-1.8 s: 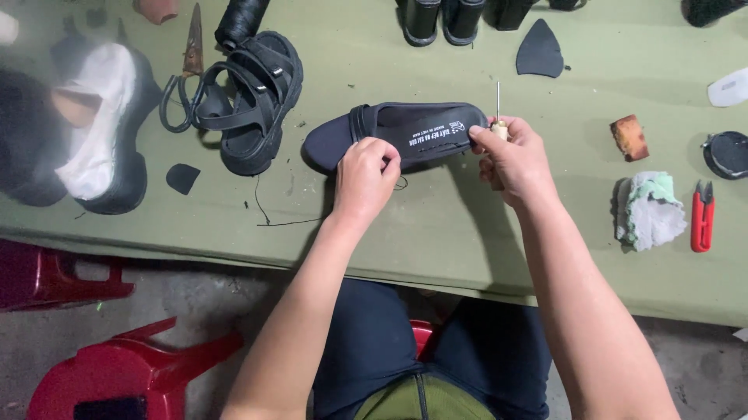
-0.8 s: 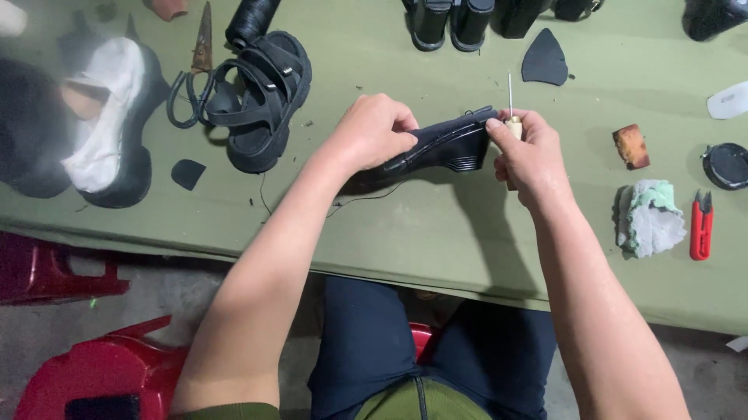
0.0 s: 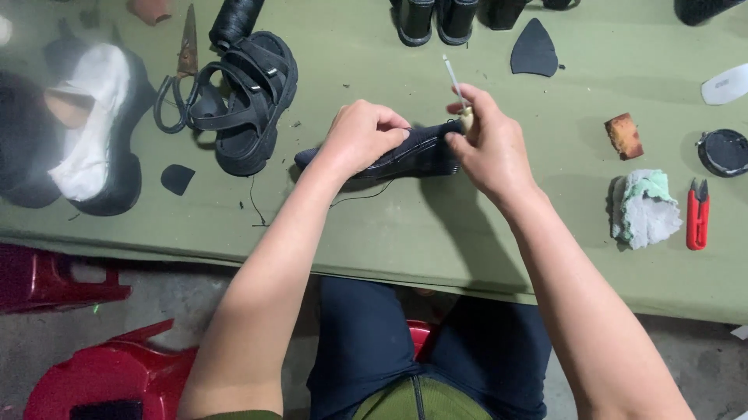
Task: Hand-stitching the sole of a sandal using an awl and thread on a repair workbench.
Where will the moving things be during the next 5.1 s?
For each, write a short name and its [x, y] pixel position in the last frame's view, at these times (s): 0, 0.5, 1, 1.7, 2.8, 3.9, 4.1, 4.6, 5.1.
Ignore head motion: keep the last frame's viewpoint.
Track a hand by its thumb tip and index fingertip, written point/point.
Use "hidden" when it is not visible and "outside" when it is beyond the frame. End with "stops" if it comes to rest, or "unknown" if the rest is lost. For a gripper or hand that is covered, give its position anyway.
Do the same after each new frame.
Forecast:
dark navy slip-on shoe with gold buckle: [395, 154] [392, 155] [392, 156] [396, 156] [397, 148] [405, 126] stops
wooden-handled stitching awl: [464, 107] [456, 114] [454, 114] [454, 113] [450, 168] [456, 156] [458, 155] [460, 154] [455, 158]
left hand: [401, 133]/[409, 129] [397, 127]/[405, 127] [394, 131]/[403, 128] [401, 141]/[405, 135] [402, 135]/[412, 130] [408, 105]/[424, 116] stops
right hand: [450, 141]/[457, 89] [441, 142]/[445, 97] [440, 139]/[443, 99] [440, 139]/[445, 98] [451, 180]/[445, 162] [455, 165]/[448, 145] [460, 164]/[453, 143] [461, 164]/[454, 143] [457, 169]/[448, 147]

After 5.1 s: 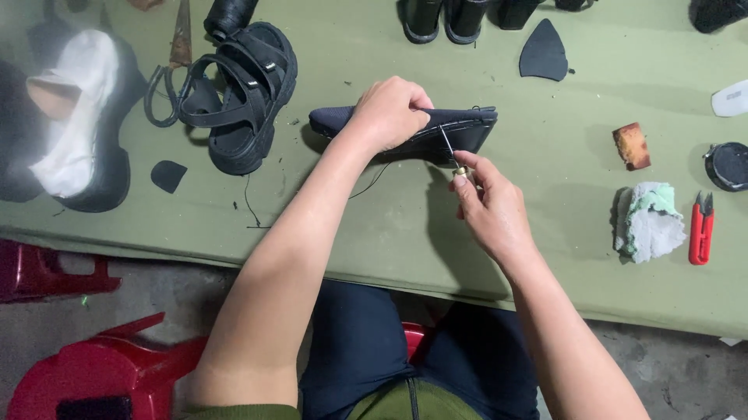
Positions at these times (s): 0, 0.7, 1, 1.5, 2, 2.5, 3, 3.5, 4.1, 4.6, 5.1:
wooden-handled stitching awl: [459, 169] [464, 160] [461, 165] [467, 159] [479, 152] [475, 147] [482, 118] [486, 115] [483, 125] [505, 117] [490, 121]
right hand: [461, 181]/[452, 157] [467, 181]/[463, 154] [466, 188]/[460, 162] [472, 184]/[465, 158] [489, 179]/[480, 158] [490, 166]/[473, 147] [515, 118]/[469, 119] [516, 121]/[472, 118] [501, 138]/[470, 131] [534, 120]/[496, 125] [508, 123]/[475, 128]

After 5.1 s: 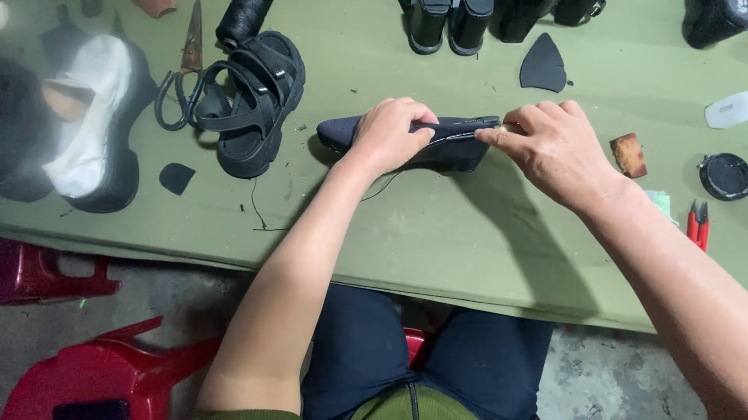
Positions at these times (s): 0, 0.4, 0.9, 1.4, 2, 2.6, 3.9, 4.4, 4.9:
dark navy slip-on shoe with gold buckle: [416, 142] [415, 142] [416, 143] [416, 143] [410, 154] [411, 164] [415, 169] stops
wooden-handled stitching awl: [497, 128] [498, 125] [519, 127] [515, 125] [552, 163] [519, 214] [498, 223] [488, 226] [490, 230]
left hand: [425, 129]/[434, 132] [428, 132]/[435, 126] [425, 127]/[435, 130] [426, 128]/[436, 132] [424, 175]/[427, 176] [415, 192]/[427, 190] [411, 197]/[424, 198] [429, 196]/[444, 195] [430, 197]/[446, 198]
right hand: [514, 131]/[482, 135] [507, 131]/[494, 132] [532, 130]/[505, 131] [539, 129]/[500, 128] [556, 183]/[544, 157] [523, 228]/[514, 202] [507, 240]/[495, 217] [493, 245]/[484, 219] [496, 249]/[487, 222]

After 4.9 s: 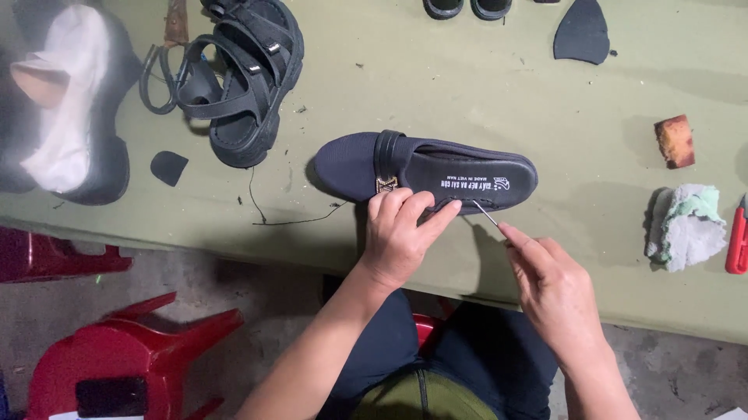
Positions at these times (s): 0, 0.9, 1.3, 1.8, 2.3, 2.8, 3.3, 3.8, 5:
wooden-handled stitching awl: [506, 236] [552, 196] [532, 182] [535, 178] [535, 177] [546, 216] [535, 216] [532, 216] [538, 224]
left hand: [439, 201]/[458, 204] [413, 198]/[441, 204] [414, 198]/[441, 202] [417, 200]/[442, 206] [420, 198]/[446, 207] [475, 211]/[485, 197] [476, 205]/[492, 195] [477, 205]/[490, 197] [466, 206]/[465, 186]
right hand: [512, 257]/[504, 227] [520, 216]/[536, 174] [507, 208]/[507, 177] [509, 201]/[508, 176] [508, 201]/[508, 175] [498, 219]/[533, 199] [490, 215]/[531, 200] [486, 216]/[525, 201] [495, 225]/[531, 207]

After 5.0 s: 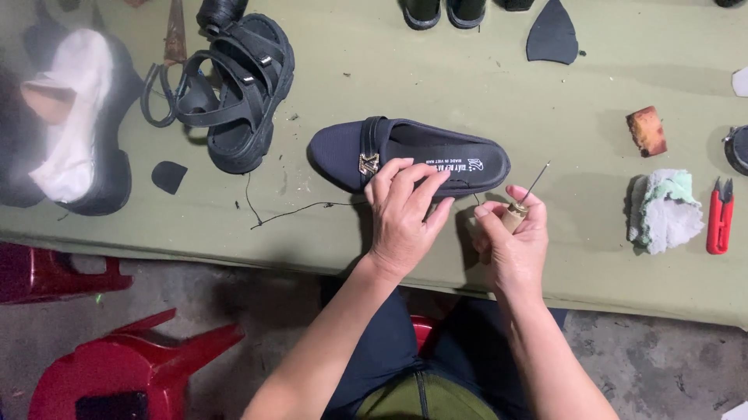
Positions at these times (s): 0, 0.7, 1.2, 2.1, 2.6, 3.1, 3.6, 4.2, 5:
dark navy slip-on shoe with gold buckle: [409, 156] [408, 157] [409, 158] [412, 159] [411, 162] [405, 157] [403, 153] [403, 160] [397, 144]
wooden-handled stitching awl: [519, 207] [525, 199] [525, 211] [525, 211] [507, 222] [488, 227] [492, 229] [495, 246] [488, 224]
left hand: [450, 193]/[446, 172] [446, 191]/[447, 181] [465, 210]/[473, 206] [439, 195]/[439, 188] [444, 203]/[446, 192] [437, 197]/[437, 181] [408, 187]/[409, 174] [406, 193]/[409, 185] [399, 177]/[401, 161]
right hand: [479, 210]/[512, 192] [489, 198]/[519, 183] [481, 216]/[514, 193] [509, 222]/[512, 207] [505, 235]/[502, 214] [486, 240]/[490, 212] [491, 245]/[494, 216] [493, 262]/[495, 232] [486, 238]/[488, 209]

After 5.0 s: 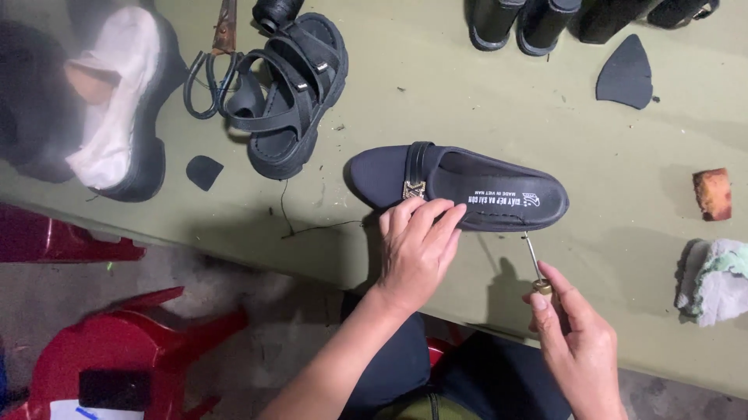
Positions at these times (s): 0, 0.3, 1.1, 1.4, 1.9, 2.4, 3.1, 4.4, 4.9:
dark navy slip-on shoe with gold buckle: [458, 187] [459, 194] [460, 202] [464, 184] [469, 176] [478, 171] stops
wooden-handled stitching awl: [541, 283] [524, 281] [504, 295] [508, 281] [530, 234] [529, 231] [543, 227] [523, 228] [522, 227]
left hand: [453, 221]/[462, 208] [447, 220]/[458, 227] [451, 224]/[466, 224] [472, 209]/[477, 190] [476, 179]/[484, 174] [475, 166]/[483, 189] [480, 168]/[493, 160] [489, 167]/[490, 167] [487, 163]/[488, 169]
right hand: [537, 300]/[542, 266] [521, 304]/[525, 266] [506, 312]/[501, 275] [510, 293]/[504, 256] [529, 244]/[520, 210] [532, 241]/[519, 208] [547, 239]/[529, 214] [527, 238]/[516, 211] [527, 237]/[516, 210]

